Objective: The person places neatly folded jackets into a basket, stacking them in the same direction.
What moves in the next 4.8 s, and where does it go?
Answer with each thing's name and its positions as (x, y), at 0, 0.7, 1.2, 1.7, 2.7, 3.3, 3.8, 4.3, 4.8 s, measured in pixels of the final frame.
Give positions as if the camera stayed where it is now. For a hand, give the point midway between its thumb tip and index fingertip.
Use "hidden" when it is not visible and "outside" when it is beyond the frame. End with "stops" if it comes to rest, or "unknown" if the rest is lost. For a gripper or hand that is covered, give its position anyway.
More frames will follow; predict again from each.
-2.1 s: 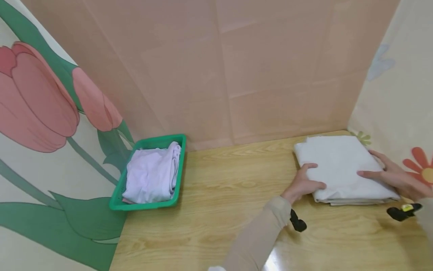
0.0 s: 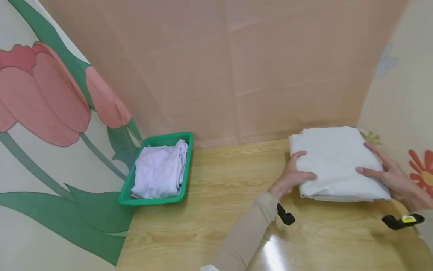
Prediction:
folded white jacket stack: (337, 163) (319, 158) (306, 157) (294, 157) (265, 164) (245, 161) (231, 159) (215, 159) (198, 159)
left hand: (321, 164) (301, 158) (287, 154) (274, 153) (246, 159) (228, 157) (213, 155) (197, 156) (182, 156)
right hand: (369, 156) (351, 151) (339, 151) (328, 151) (298, 157) (280, 155) (265, 152) (249, 151) (231, 151)

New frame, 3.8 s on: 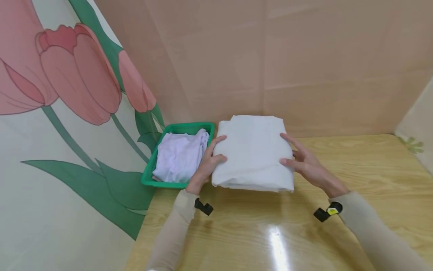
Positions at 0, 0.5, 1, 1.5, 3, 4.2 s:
folded white jacket stack: (253, 152) (237, 151) (219, 150) (203, 146) (175, 148) (181, 150)
left hand: (235, 147) (218, 146) (203, 145) (188, 143) (161, 144) (166, 147)
right hand: (290, 148) (272, 146) (254, 144) (236, 139) (204, 144) (206, 149)

